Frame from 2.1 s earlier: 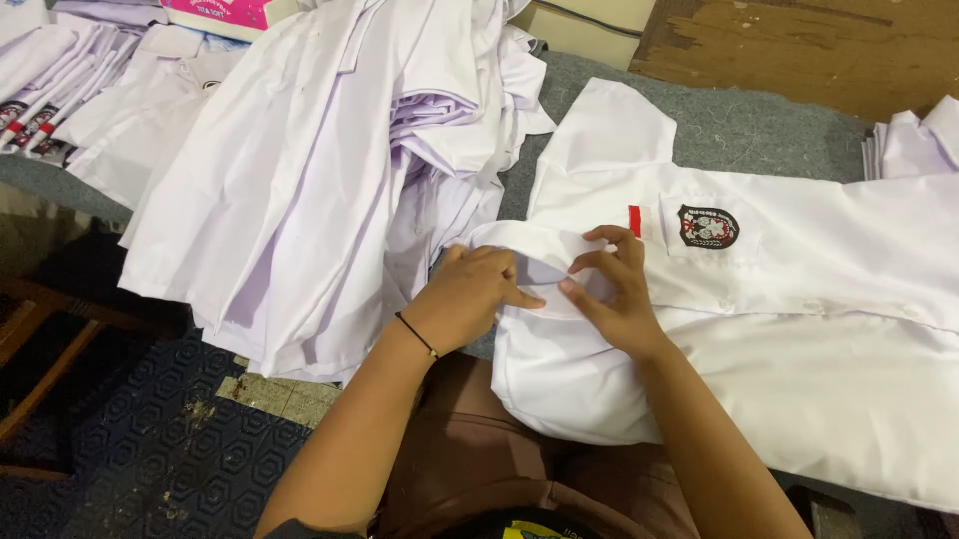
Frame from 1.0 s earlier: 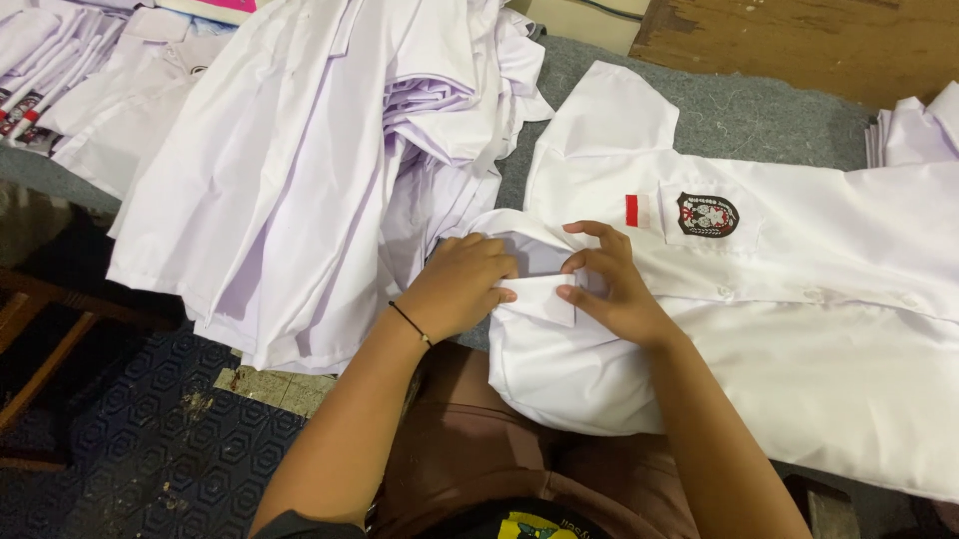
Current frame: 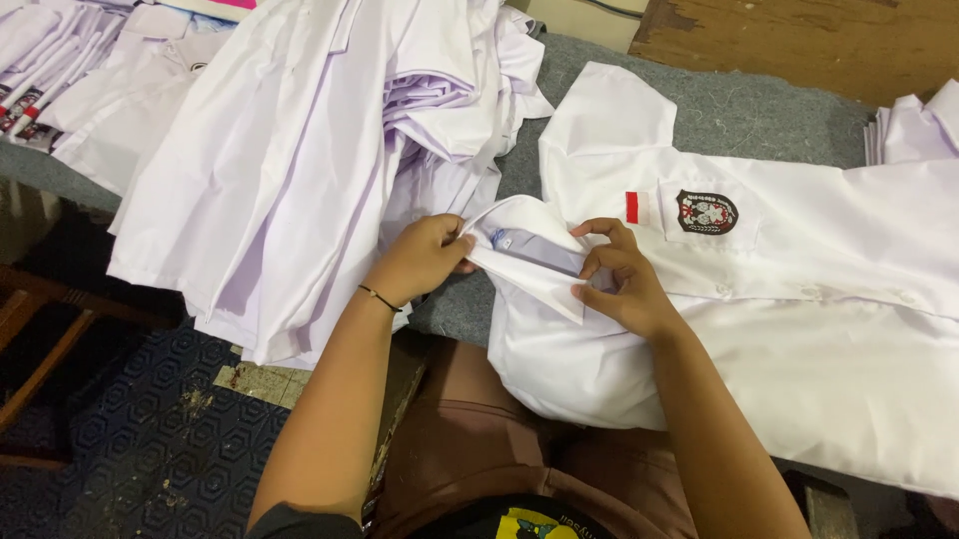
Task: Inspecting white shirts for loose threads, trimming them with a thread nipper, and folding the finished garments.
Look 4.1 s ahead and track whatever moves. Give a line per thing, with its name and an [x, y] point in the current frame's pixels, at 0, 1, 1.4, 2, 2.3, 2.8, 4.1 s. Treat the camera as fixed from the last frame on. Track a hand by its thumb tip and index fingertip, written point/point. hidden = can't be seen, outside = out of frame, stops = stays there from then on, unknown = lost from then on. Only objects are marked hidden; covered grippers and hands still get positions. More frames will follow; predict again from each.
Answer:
left hand: [469, 241]/[477, 252] [482, 213]/[493, 220] [483, 207]/[492, 215] [480, 208]/[492, 211] [487, 212]/[497, 217] [501, 228]/[502, 223] [474, 205]/[481, 215]

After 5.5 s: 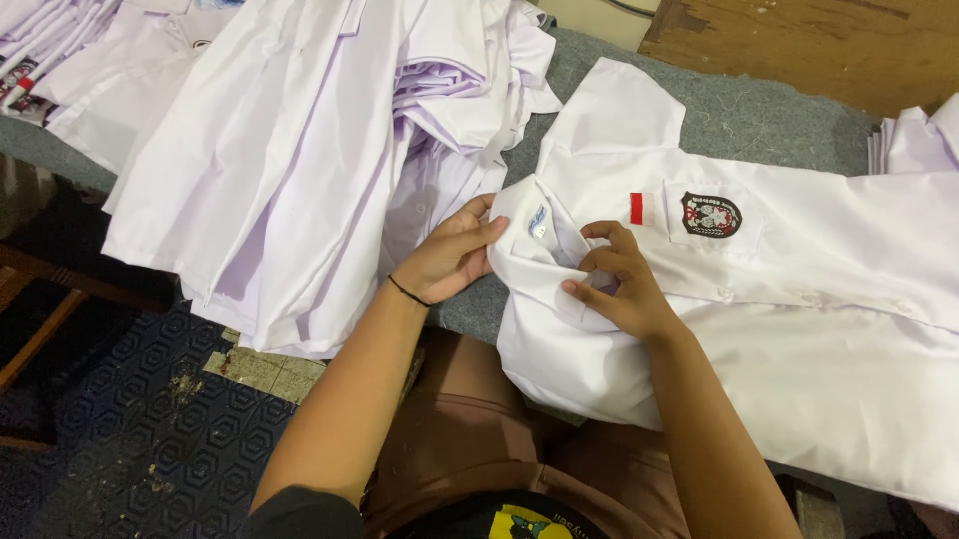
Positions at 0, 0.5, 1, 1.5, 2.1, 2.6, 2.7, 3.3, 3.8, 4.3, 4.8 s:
left hand: [504, 219]/[515, 202] [505, 266]/[515, 241] [521, 233]/[517, 221] [525, 272]/[524, 195] [493, 229]/[486, 235] [521, 280]/[516, 265] [518, 281]/[507, 268] [513, 272]/[508, 259] [515, 268]/[503, 268] [489, 237]/[485, 247] [491, 238]/[503, 229]
right hand: [570, 284]/[582, 285] [569, 287]/[580, 286] [572, 283]/[579, 280] [561, 286]/[563, 278] [562, 297]/[575, 298] [559, 301]/[568, 290] [559, 300]/[570, 286] [561, 294]/[579, 279] [568, 273]/[576, 282] [570, 273]/[576, 281] [561, 280]/[562, 274]

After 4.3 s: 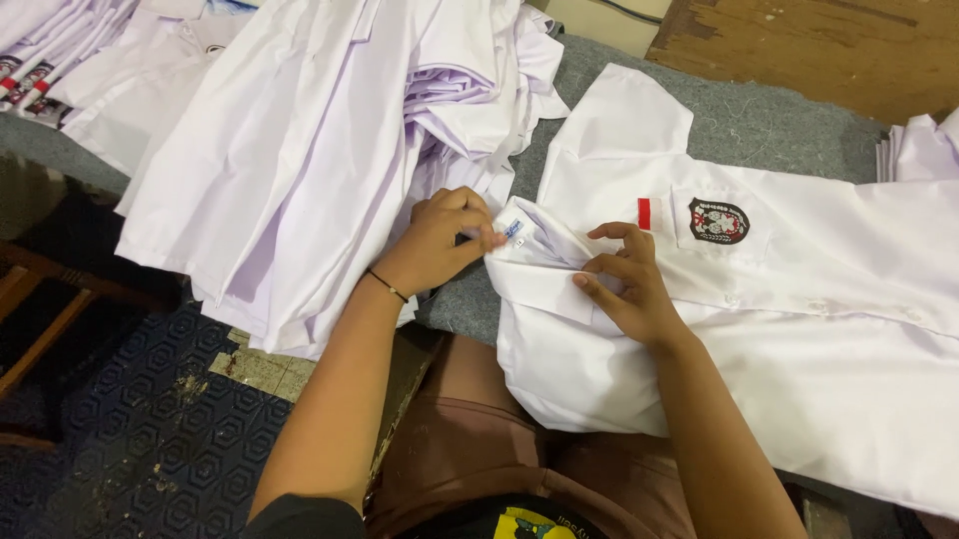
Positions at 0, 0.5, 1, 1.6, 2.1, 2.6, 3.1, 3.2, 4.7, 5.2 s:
left hand: [498, 240]/[493, 250] [499, 242]/[511, 233] [490, 242]/[512, 228] [505, 233]/[511, 228] [480, 218]/[492, 208] [532, 231]/[535, 217] [541, 265]/[544, 234] [536, 264]/[531, 226] [550, 282]/[553, 272] [547, 283]/[555, 276]
right hand: [578, 277]/[584, 285] [569, 284]/[570, 278] [568, 283]/[565, 270] [565, 293]/[562, 279] [564, 281]/[561, 246] [566, 275]/[557, 251] [562, 275]/[554, 249] [563, 275]/[555, 250] [574, 271]/[572, 259] [576, 268]/[572, 258]

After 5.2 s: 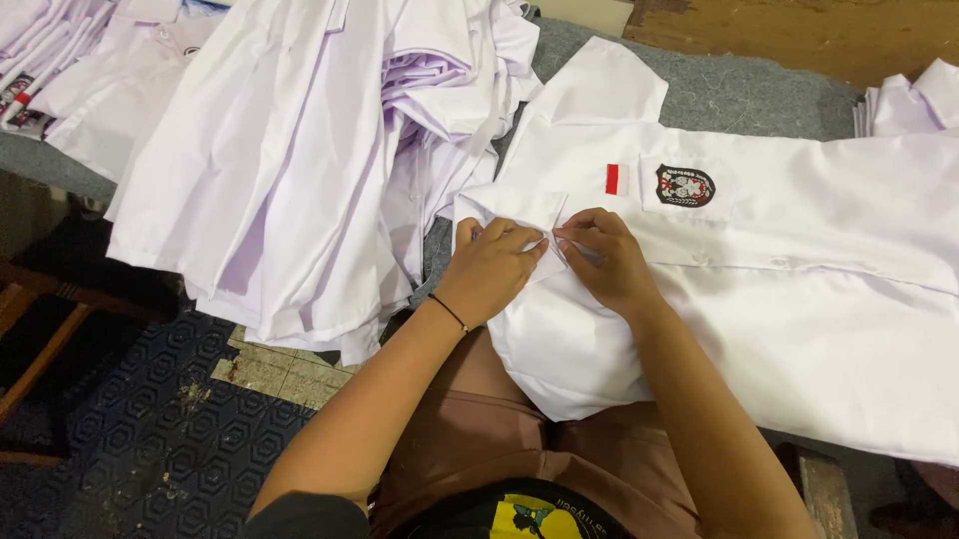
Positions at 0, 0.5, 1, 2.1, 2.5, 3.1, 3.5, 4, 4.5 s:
left hand: [534, 261]/[542, 253] [515, 258]/[507, 257] [472, 287]/[467, 278] [461, 285]/[452, 288] [468, 287]/[462, 282] [487, 275]/[479, 278] [481, 274]/[477, 276] [489, 270]/[480, 273] [533, 276]/[538, 265]

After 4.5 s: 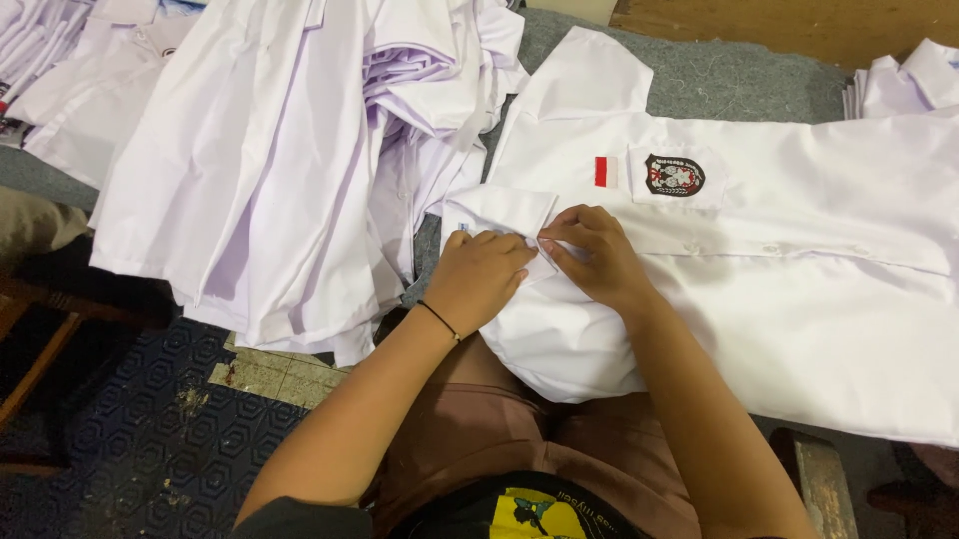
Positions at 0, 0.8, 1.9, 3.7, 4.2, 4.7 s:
left hand: [525, 271]/[530, 259] [526, 273]/[531, 259] [494, 242]/[465, 194] unknown
right hand: [549, 244]/[542, 238] [536, 259]/[531, 238] stops

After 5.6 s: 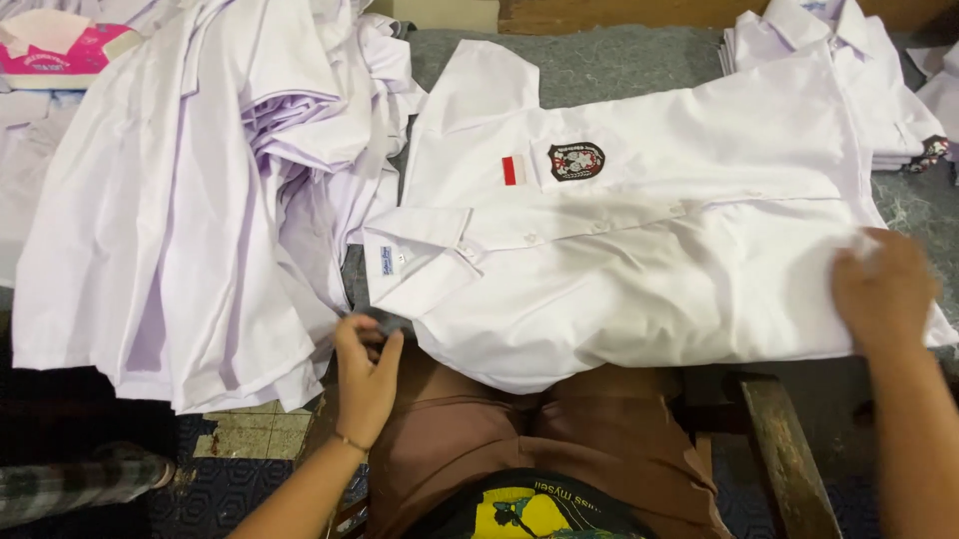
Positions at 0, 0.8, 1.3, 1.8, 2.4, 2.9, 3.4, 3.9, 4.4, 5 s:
left hand: [403, 334]/[383, 323] [421, 356]/[410, 381] [420, 349]/[402, 378] [422, 361]/[399, 382] [522, 300]/[509, 266] [517, 302]/[512, 262] stops
right hand: [848, 255]/[864, 231] [887, 254]/[909, 265] [885, 255]/[905, 277] [900, 260]/[920, 280] [569, 307]/[574, 258] [859, 267]/[910, 244] [633, 292]/[636, 242] [902, 269]/[944, 252] [848, 220]/[844, 210] [893, 202]/[918, 234]

